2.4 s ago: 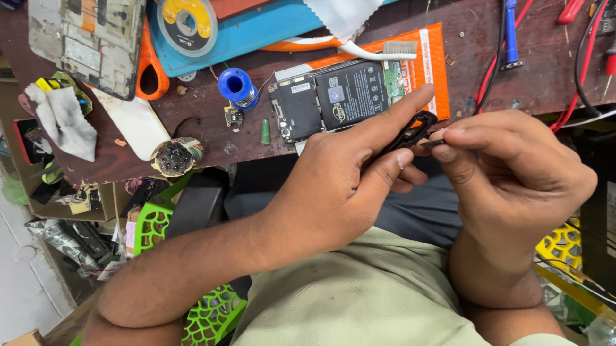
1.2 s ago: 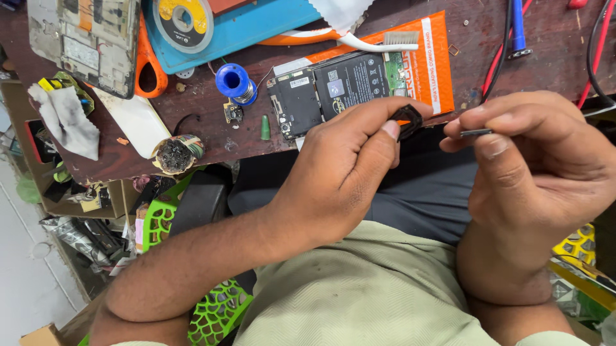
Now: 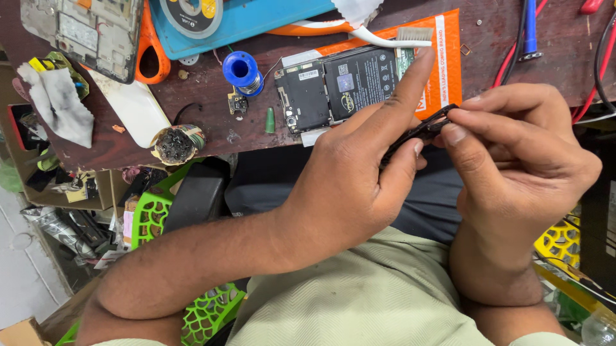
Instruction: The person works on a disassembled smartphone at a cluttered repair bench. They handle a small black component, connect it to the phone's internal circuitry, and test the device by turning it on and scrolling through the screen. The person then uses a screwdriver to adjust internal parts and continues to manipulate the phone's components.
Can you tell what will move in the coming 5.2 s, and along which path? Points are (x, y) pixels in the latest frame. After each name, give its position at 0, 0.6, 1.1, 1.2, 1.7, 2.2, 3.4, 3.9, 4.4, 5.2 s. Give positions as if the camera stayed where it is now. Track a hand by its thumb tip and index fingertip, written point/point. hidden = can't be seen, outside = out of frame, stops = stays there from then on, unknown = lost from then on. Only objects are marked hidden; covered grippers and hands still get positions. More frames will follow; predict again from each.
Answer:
black smartphone without back cover: (342, 88) (342, 88) (342, 88) (342, 88) (342, 88) (342, 88) (342, 88) (375, 71) (370, 62) (372, 83)
black plastic speaker housing: (424, 130) (427, 125) (441, 129) (443, 132) (418, 121) (369, 54) (428, 102) (414, 46) (396, 61) (391, 70)
left hand: (414, 146)/(424, 46) (414, 148)/(422, 61) (402, 157)/(437, 80) (402, 156)/(443, 81) (401, 141)/(420, 39) (368, 62)/(383, 42) (395, 104)/(453, 48) (382, 118)/(382, 21) (372, 113)/(395, 28) (363, 115)/(378, 41)
right hand: (448, 124)/(463, 112) (447, 121)/(458, 117) (449, 132)/(488, 98) (451, 135)/(474, 103) (458, 113)/(457, 95) (411, 95)/(429, 71) (434, 111)/(422, 90) (408, 86)/(429, 65) (387, 105)/(400, 81) outside

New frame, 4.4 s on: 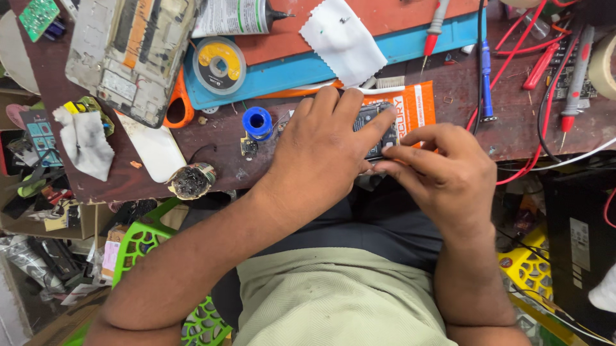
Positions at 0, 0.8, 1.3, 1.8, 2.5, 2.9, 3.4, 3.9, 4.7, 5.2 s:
black smartphone without back cover: (368, 127) (369, 143) (366, 142) (365, 143) (366, 139) (368, 141) (369, 140) (370, 142) (365, 143) (404, 164)
left hand: (370, 169)/(390, 108) (363, 169)/(376, 115) (357, 169)/(364, 104) (363, 172)/(369, 102) (363, 167)/(370, 102) (369, 167)/(373, 101) (366, 164)/(370, 99) (365, 168)/(372, 104) (369, 173)/(371, 117) (423, 196)/(422, 135)
right hand: (382, 163)/(393, 145) (414, 86)/(425, 86) (420, 99)/(430, 92) (380, 155)/(393, 114) (388, 147)/(390, 117) (384, 153)/(394, 114) (395, 140)/(399, 115) (393, 145)/(400, 123) (386, 157)/(400, 124) (430, 161)/(445, 150)

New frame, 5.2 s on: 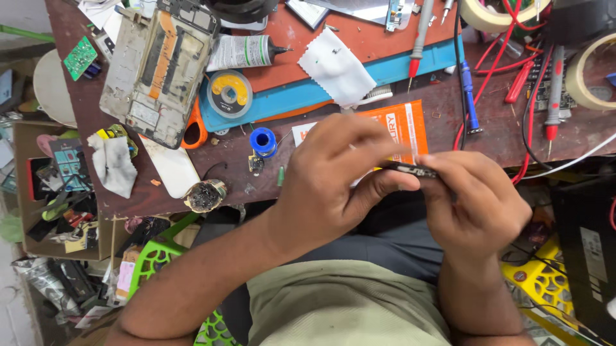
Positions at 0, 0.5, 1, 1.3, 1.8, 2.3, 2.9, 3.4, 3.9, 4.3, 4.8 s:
black smartphone without back cover: (395, 167) (402, 178) (396, 150) (421, 127) (371, 152) (384, 163) (361, 161) (408, 100) (412, 98) (412, 99) (341, 114)
left hand: (410, 193)/(403, 136) (406, 185)/(398, 165) (395, 192)/(380, 181) (401, 203)/(397, 204) (371, 151)/(372, 129) (379, 159)/(384, 146) (378, 135)/(336, 68) (398, 189)/(363, 79) (394, 168)/(367, 74) (397, 174)/(362, 77) (337, 162)/(377, 113)
right hand: (421, 165)/(433, 153) (414, 174)/(438, 164) (422, 172)/(423, 132) (429, 164)/(428, 148) (390, 167)/(390, 150) (405, 168)/(404, 163) (388, 190)/(366, 147) (394, 161)/(413, 84) (405, 151)/(412, 96) (400, 162)/(412, 92) (370, 170)/(362, 135)

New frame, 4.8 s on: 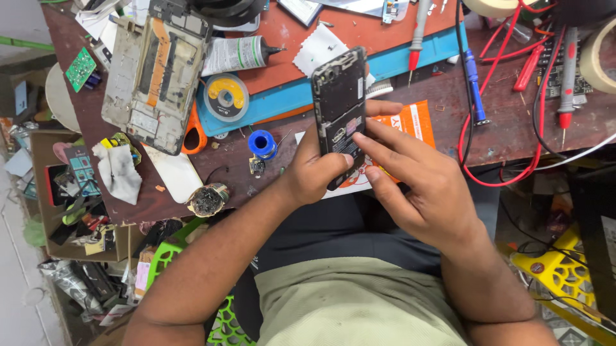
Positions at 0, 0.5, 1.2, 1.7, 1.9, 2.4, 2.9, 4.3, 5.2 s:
black smartphone without back cover: (341, 115) (379, 124) (395, 117) (399, 117) (398, 114) (398, 113) (383, 97) (409, 82) (411, 86)
left hand: (339, 163)/(378, 113) (383, 176)/(346, 76) (405, 176)/(356, 79) (403, 175)/(360, 77) (406, 170)/(355, 77) (413, 172)/(357, 74) (384, 164)/(338, 79) (379, 145)/(365, 72) (382, 151)/(358, 72)
right hand: (373, 172)/(363, 136) (399, 166)/(394, 145) (414, 155)/(412, 151) (417, 151)/(417, 153) (418, 144)/(415, 141) (415, 140)/(421, 100) (390, 148)/(398, 91) (404, 115)/(414, 71) (404, 129)/(410, 82)

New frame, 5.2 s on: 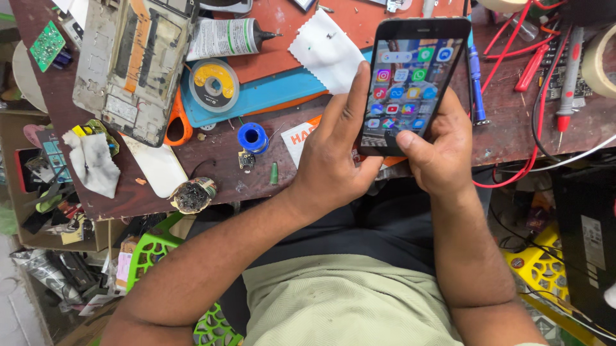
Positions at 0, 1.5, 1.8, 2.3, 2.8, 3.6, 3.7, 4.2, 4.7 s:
black smartphone without back cover: (411, 86) (412, 93) (411, 92) (412, 94) (413, 93) (412, 95) (412, 95) (416, 98) (417, 98)
left hand: (377, 153)/(356, 70) (378, 161)/(358, 77) (378, 159)/(358, 78) (382, 159)/(358, 77) (381, 158)/(358, 78) (382, 157)/(358, 81) (383, 157)/(357, 82) (394, 169)/(357, 82) (408, 186)/(360, 83)
right hand: (401, 132)/(408, 81) (402, 147)/(411, 83) (400, 142)/(412, 85) (407, 131)/(411, 83) (401, 142)/(412, 83) (398, 141)/(411, 87) (399, 141)/(410, 87) (474, 101)/(403, 90) (474, 97)/(410, 88)

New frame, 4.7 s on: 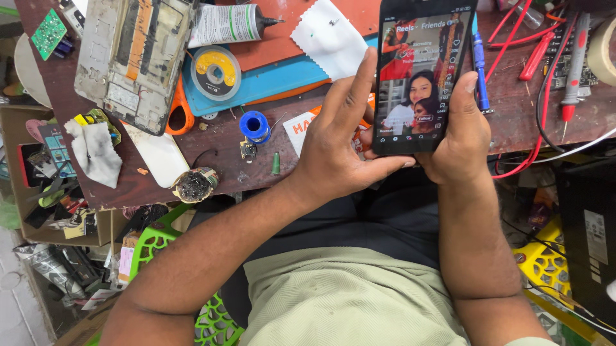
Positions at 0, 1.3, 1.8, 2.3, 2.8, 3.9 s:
black smartphone without back cover: (420, 77) (342, 148) (343, 204) (349, 223) (349, 208) (346, 167)
black plastic speaker housing: hidden (427, 201) (443, 253) (459, 246) (458, 229) (445, 200)
left hand: (410, 168)/(362, 58) (315, 202)/(372, 86) (300, 269)/(351, 173) (344, 308)/(373, 157) (355, 280)/(366, 145) (350, 234)/(360, 108)
right hand: (477, 74)/(412, 70) (377, 242)/(453, 165) (399, 276)/(465, 221) (460, 244)/(458, 184) (432, 236)/(442, 170) (430, 254)/(494, 206)

